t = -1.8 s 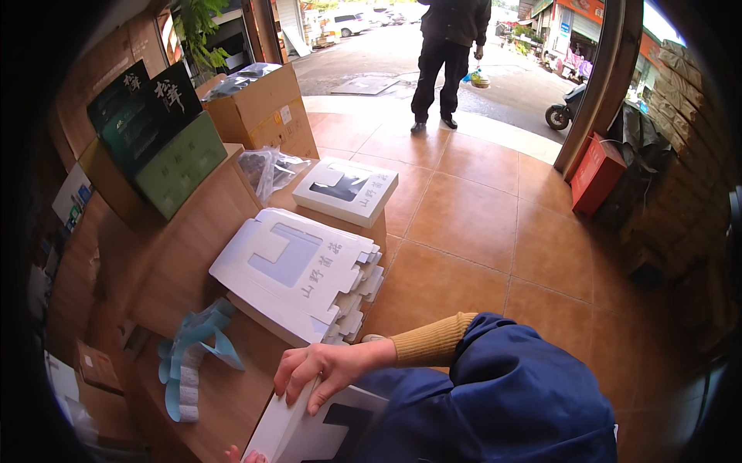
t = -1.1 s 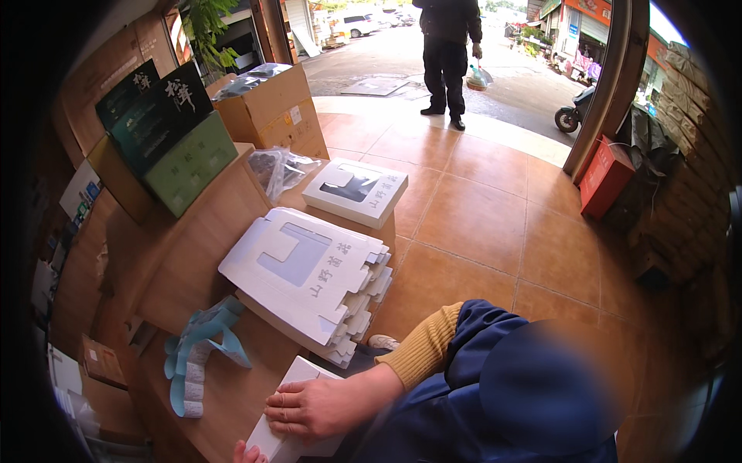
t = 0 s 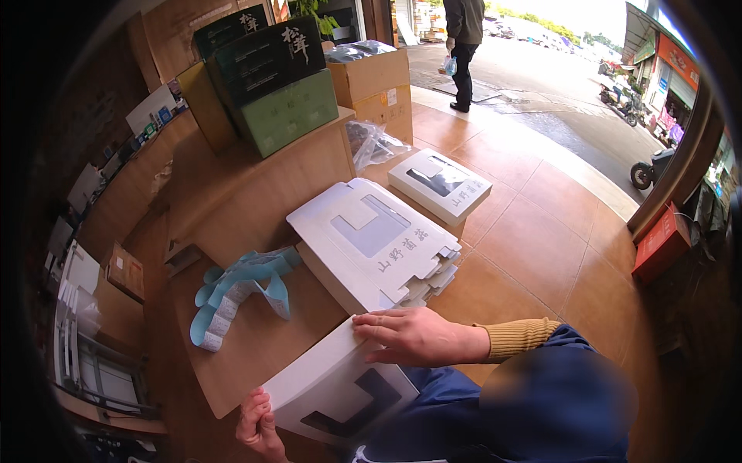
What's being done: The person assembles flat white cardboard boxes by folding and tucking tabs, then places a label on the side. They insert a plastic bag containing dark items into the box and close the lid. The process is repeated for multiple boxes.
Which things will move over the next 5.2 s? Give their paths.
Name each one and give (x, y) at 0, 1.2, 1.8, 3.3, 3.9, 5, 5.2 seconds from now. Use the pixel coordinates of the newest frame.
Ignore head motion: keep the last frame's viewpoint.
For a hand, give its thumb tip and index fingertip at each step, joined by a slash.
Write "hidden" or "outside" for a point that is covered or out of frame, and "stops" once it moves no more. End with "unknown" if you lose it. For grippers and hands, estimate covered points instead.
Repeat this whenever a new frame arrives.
filled white windowed box: (339, 391) (291, 344) (420, 174) (438, 161) (471, 143) (432, 168) (432, 168)
left hand: (271, 415)/(269, 408) (284, 398)/(278, 385) (330, 346)/(311, 334) (315, 378)/(302, 367) (318, 375)/(306, 364) (373, 291)/(357, 275) (364, 273)/(353, 270)
right hand: (372, 366)/(358, 326) (383, 317)/(353, 319) (463, 204)/(461, 202) (448, 192)/(447, 165) (522, 162)/(525, 154) (413, 218)/(418, 208) (414, 217)/(417, 205)

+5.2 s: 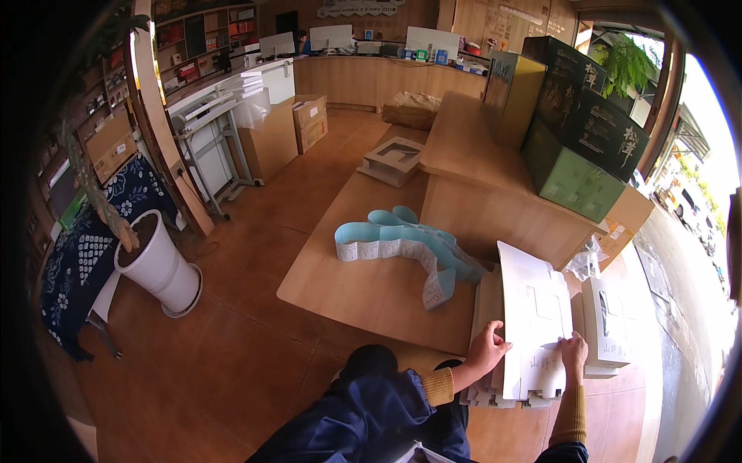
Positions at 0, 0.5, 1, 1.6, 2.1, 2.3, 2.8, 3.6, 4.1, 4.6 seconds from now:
empty white windowed box: (536, 322) (521, 327) (437, 322) (417, 281) (461, 339) (458, 386) (476, 370) (483, 397) (455, 378) (461, 378)
left hand: (509, 344)/(503, 332) (481, 367)/(484, 360) (378, 341)/(378, 336) (354, 334)/(372, 322) (419, 427)/(430, 425) (378, 333)/(366, 303) (441, 420)/(442, 375) (519, 375)/(510, 307) (388, 431)/(453, 307) (471, 459)/(475, 394)
right hand: (563, 340)/(572, 334) (567, 333)/(564, 343) (488, 348)/(481, 345) (531, 349)/(511, 325) (544, 359)/(536, 349) (566, 350)/(554, 338) (490, 332)/(518, 281) (524, 335)/(496, 313) (464, 281)/(517, 258) (488, 258)/(453, 254)

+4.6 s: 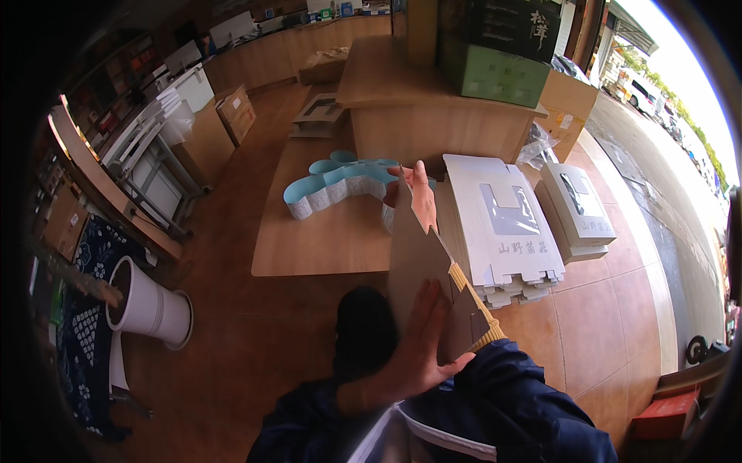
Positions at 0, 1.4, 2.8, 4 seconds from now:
empty white windowed box: (427, 278) (435, 288) (403, 286) (423, 265)
left hand: (474, 363)/(447, 290) (413, 223)/(374, 187) (326, 262)/(337, 239) (370, 326)/(367, 295)
right hand: (420, 162)/(389, 171) (534, 235)/(511, 247) (472, 291)/(494, 244) (506, 224)/(491, 206)

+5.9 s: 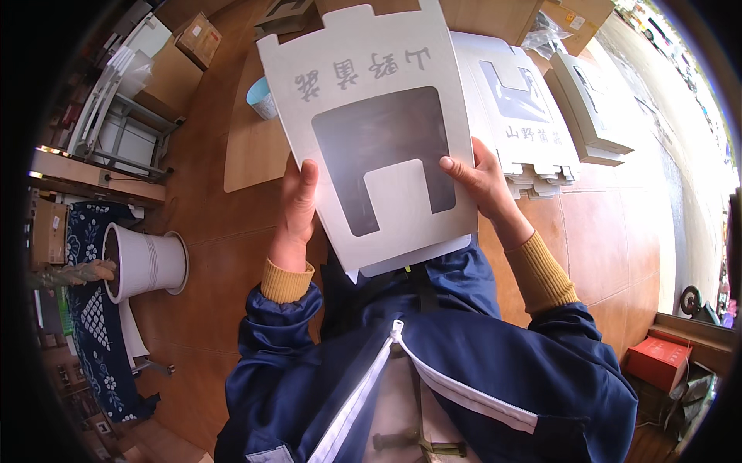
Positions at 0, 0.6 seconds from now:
empty white windowed box: (377, 141) (422, 159)
left hand: (312, 163)/(323, 141) (376, 260)/(347, 204)
right hand: (442, 164)/(442, 144) (514, 136)/(493, 111)

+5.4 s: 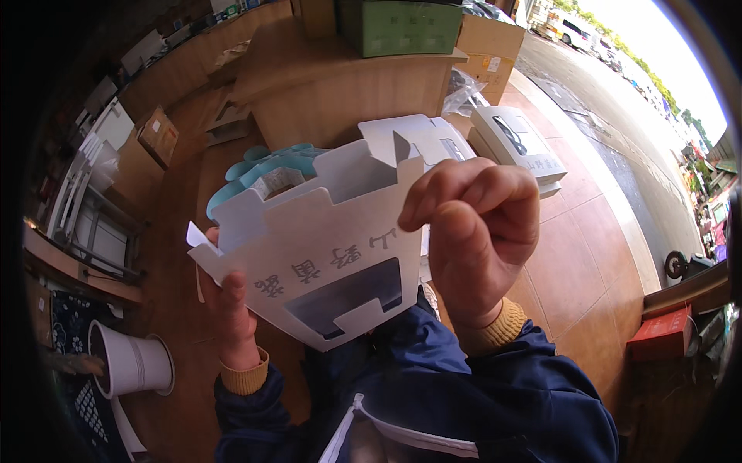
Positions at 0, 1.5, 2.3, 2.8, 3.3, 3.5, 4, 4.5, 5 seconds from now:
right hand: (441, 220)/(448, 203) (429, 192)/(407, 158) (448, 184)/(414, 167) (450, 179)/(412, 170) (425, 181)/(414, 179) (431, 181)/(416, 173) (423, 200)/(413, 164) (420, 218)/(411, 159) (414, 199)/(396, 161)

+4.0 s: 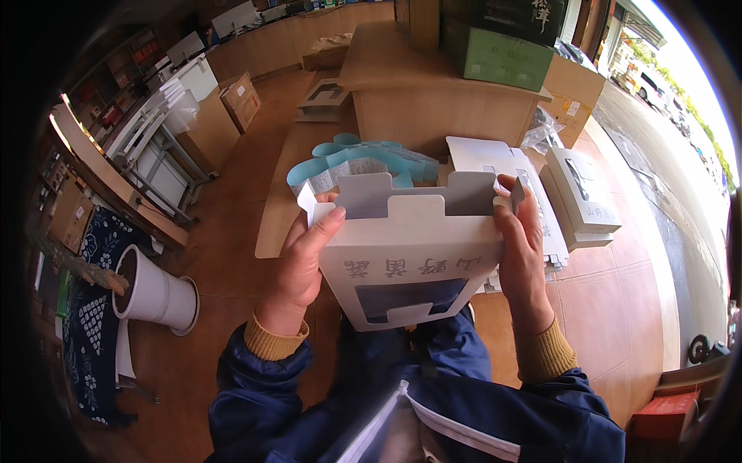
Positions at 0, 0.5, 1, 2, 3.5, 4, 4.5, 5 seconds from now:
empty white windowed box: (412, 257) (410, 258) (412, 256) (415, 268) (400, 291) (398, 296) (421, 294) (428, 298)
left hand: (335, 208)/(343, 193) (334, 218)/(338, 187) (338, 207)/(356, 185) (347, 212)/(367, 182) (356, 275)/(383, 245) (360, 272)/(384, 246) (417, 295)/(435, 273) (420, 296)/(427, 276)
right hand: (503, 207)/(500, 178) (496, 224)/(500, 173) (497, 204)/(487, 172) (499, 201)/(475, 174) (458, 272)/(436, 250) (455, 275)/(432, 254) (456, 272)/(439, 256) (457, 268)/(441, 254)

